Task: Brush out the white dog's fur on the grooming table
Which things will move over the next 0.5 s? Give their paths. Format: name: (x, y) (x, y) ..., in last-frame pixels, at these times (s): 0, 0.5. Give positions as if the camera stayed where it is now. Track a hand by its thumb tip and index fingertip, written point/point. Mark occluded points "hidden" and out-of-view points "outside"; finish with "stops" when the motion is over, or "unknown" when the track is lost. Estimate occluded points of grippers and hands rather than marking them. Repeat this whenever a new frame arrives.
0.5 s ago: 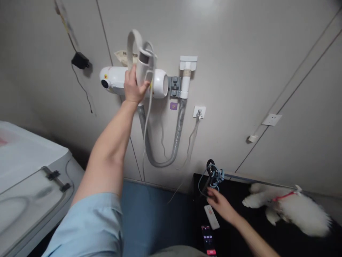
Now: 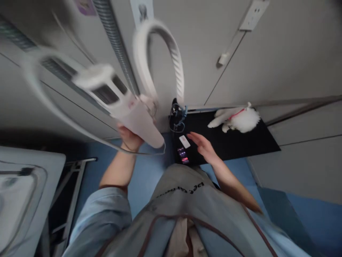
white hair dryer with neck hook: (131, 114) (203, 139)
left hand: (111, 123)/(132, 100) (202, 139)/(193, 133)
right hand: (195, 149)/(185, 135) (215, 155)/(197, 143)

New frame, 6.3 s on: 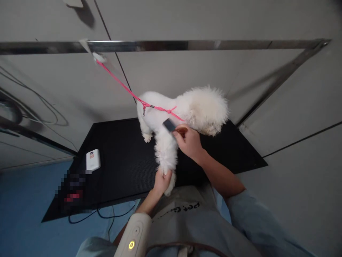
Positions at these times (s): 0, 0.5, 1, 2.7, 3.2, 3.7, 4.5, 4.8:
white hair dryer with neck hook: (134, 238) (134, 238) (134, 238) (134, 238) (134, 238) (134, 238) (137, 253) (145, 242)
slicker brush with wooden handle: (172, 128) (166, 151) (164, 156) (181, 152) (179, 184) (180, 183) (180, 185) (179, 186)
left hand: (171, 169)/(170, 166) (173, 169)/(171, 164) (172, 169)/(171, 165) (171, 167)/(171, 166) (144, 160)/(155, 151) (154, 167)/(161, 164) outside/(122, 251) unknown
right hand: (169, 140)/(169, 140) (166, 146)/(166, 146) (172, 147)/(172, 148) (184, 146)/(185, 148) (177, 176)/(179, 176) (179, 178)/(181, 179) (180, 179)/(180, 180) (178, 182)/(179, 182)

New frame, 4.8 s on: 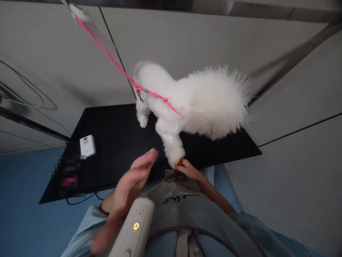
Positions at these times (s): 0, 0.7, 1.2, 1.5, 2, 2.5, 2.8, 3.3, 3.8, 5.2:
slicker brush with wooden handle: (177, 172) (180, 172) (179, 170) (179, 170) (194, 157) (187, 138) (178, 137) (174, 135) (173, 146) (170, 138)
right hand: (176, 168)/(177, 169) (177, 169)/(178, 170) (175, 168)/(178, 170) (176, 169)/(178, 169) (193, 156)/(193, 156) (183, 143)/(183, 143) (178, 143)/(177, 142) (171, 142)/(172, 141) (172, 148)/(174, 146) (165, 143)/(168, 142)

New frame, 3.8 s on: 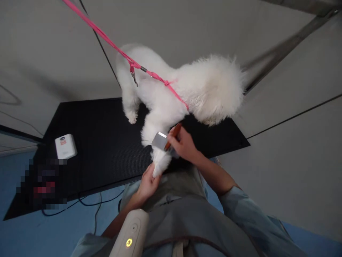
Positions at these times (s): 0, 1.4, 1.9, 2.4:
slicker brush with wooden handle: (167, 142) (163, 134) (122, 176) (162, 165)
right hand: (166, 144)/(168, 142) (158, 139)/(162, 138) (128, 161)/(136, 159) (170, 150)/(170, 149)

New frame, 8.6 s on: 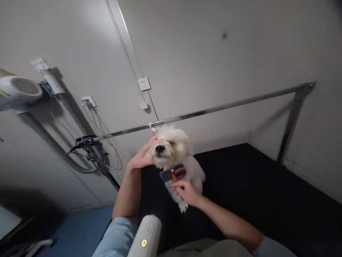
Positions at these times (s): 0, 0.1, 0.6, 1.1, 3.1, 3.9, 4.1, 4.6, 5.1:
slicker brush with wooden handle: (173, 175) (173, 181) (205, 162) (205, 190) (168, 201) (171, 183) (180, 207) (184, 170) (176, 186)
fluffy white dog: (181, 166) (182, 165) (199, 171) (203, 174) hidden (176, 174) (177, 171) (172, 164) (174, 170)
left hand: (161, 159)/(166, 143) (164, 154)/(169, 143) (222, 142)/(213, 146) (233, 146)/(224, 150) unknown
right hand: (174, 185)/(168, 187) (177, 184)/(171, 186) (199, 184)/(194, 184) (205, 192)/(198, 190) (177, 213)/(168, 218) (178, 212)/(172, 213) (181, 221)/(177, 213) (185, 177)/(183, 176) (169, 186)/(176, 194)

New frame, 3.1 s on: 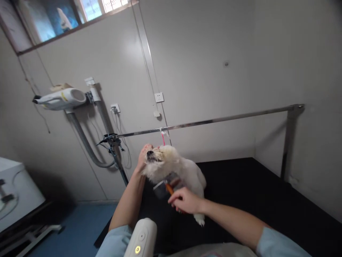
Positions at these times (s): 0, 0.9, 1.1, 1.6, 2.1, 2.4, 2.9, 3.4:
slicker brush with wooden handle: (167, 186) (171, 176) (177, 199) (183, 167) (176, 179) (177, 187) (175, 217) (181, 246)
fluffy white dog: hidden (176, 168) (178, 167) (175, 162) (176, 167) (177, 170) (173, 165) (166, 166)
right hand: (174, 196)/(166, 199) (175, 199)/(170, 199) (176, 208)/(174, 204) (183, 173)/(182, 172) (170, 179)/(175, 185) (172, 186)/(175, 191) (168, 197)/(170, 202) (176, 244)/(178, 237)

